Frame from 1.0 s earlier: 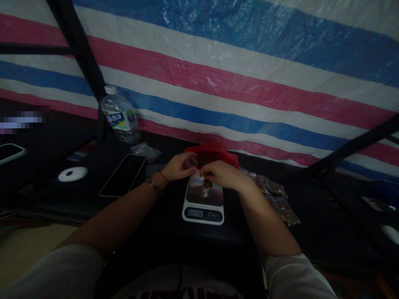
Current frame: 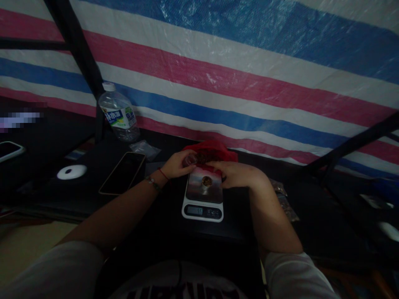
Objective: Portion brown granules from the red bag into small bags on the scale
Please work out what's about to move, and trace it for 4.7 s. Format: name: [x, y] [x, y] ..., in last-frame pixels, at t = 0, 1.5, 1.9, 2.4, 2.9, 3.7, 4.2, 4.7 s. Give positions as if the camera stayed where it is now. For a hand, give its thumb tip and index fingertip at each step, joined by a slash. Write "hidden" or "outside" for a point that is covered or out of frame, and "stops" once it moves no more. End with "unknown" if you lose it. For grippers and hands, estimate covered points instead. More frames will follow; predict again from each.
small clear measuring cup: [206, 184] [211, 182] [210, 163] [202, 162] [202, 159] [206, 179] stops
small clear zip bag: [190, 159] [190, 159] [193, 163] [192, 162] [192, 161] [178, 149] [181, 152] [182, 153]
left hand: [195, 167]/[197, 156] [196, 168]/[198, 152] [200, 173]/[202, 157] [200, 171]/[201, 157] [199, 169]/[200, 155] [186, 150]/[182, 141] [186, 155]/[187, 151] [187, 156]/[188, 152]
right hand: [219, 187]/[203, 165] [205, 189]/[208, 178] [205, 170]/[206, 159] [201, 166]/[195, 158] [202, 165]/[197, 147] [206, 159]/[200, 157] [195, 161]/[192, 156] [209, 166]/[204, 160]

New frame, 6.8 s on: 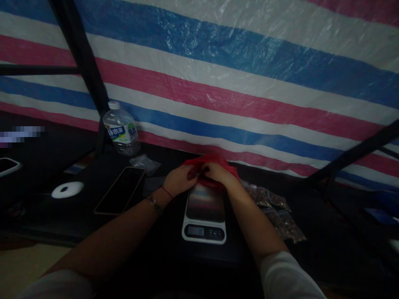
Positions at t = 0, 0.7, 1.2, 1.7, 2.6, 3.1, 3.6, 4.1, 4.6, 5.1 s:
right hand: [206, 174]/[200, 173] [211, 171]/[206, 172] [206, 179]/[204, 177] [204, 178]/[198, 177] [197, 170]/[192, 170] [198, 179]/[191, 177] [204, 179]/[199, 174] [204, 177]/[199, 178] [203, 168]/[199, 166] [198, 171]/[193, 171]

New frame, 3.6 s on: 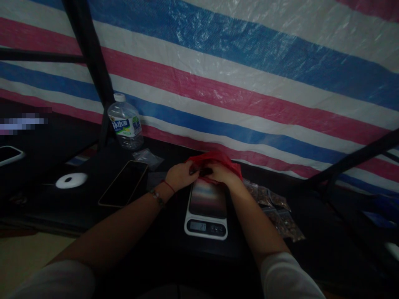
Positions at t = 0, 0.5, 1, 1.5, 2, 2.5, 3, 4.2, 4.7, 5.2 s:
left hand: [199, 172]/[194, 168] [199, 172]/[194, 169] [202, 175]/[199, 171] [202, 174]/[199, 168] [202, 174]/[200, 168] [202, 172]/[200, 164] [201, 172]/[200, 165] [202, 174]/[199, 168] [201, 173]/[202, 163] [200, 172]/[202, 159]
right hand: [206, 175]/[201, 171] [206, 174]/[201, 175] [206, 165]/[202, 163] [201, 167]/[197, 167] [210, 165]/[202, 168] [211, 178]/[210, 175] [206, 175]/[201, 170] [203, 169]/[196, 166] [209, 163]/[200, 161] [204, 174]/[197, 173]

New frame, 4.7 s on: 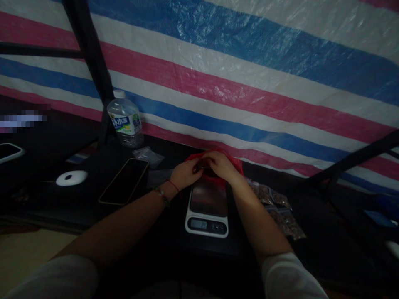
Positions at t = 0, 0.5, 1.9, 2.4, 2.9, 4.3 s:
small clear measuring cup: [198, 167] [198, 167] [199, 167] [200, 166] [200, 166] [209, 192]
left hand: [202, 171]/[203, 161] [201, 170]/[203, 157] [202, 171]/[203, 162] [203, 172]/[204, 159] [202, 171]/[203, 161] [206, 201]/[217, 183]
right hand: [210, 161]/[200, 159] [205, 172]/[198, 171] [206, 161]/[199, 161] [208, 161]/[203, 161] [211, 157]/[204, 158] [212, 172]/[208, 174]

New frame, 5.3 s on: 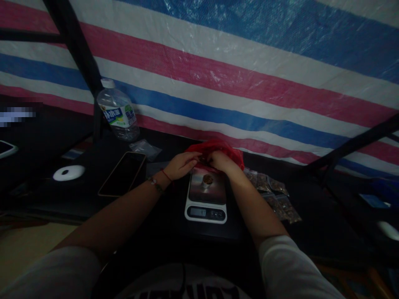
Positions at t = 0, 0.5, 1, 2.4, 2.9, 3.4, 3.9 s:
right hand: [210, 163]/[207, 165] [209, 162]/[205, 162] [208, 183]/[203, 183] [192, 162]/[190, 168] [196, 160]/[192, 160] [219, 156]/[213, 156] [215, 172]/[211, 169]

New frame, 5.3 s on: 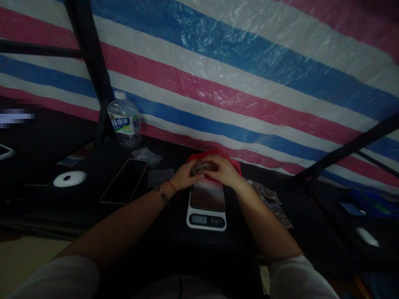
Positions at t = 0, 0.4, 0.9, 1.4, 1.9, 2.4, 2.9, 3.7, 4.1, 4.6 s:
small clear measuring cup: [206, 167] [208, 166] [210, 185] stops
small clear zip bag: [197, 169] [195, 167] [190, 170] [196, 160] [197, 163] [200, 164] [199, 164] [196, 168] stops
left hand: [204, 176]/[203, 165] [202, 172]/[201, 166] [193, 161]/[199, 162] [193, 164]/[197, 157] [197, 163]/[196, 157] [194, 159]/[192, 159] [193, 158]/[190, 158] [196, 162]/[195, 161] stops
right hand: [203, 172]/[200, 162] [210, 172]/[206, 159] [209, 177]/[207, 164] [203, 155]/[202, 156] [204, 158]/[201, 159] [205, 157]/[203, 157] [204, 158]/[202, 158] [198, 162]/[197, 163] stops

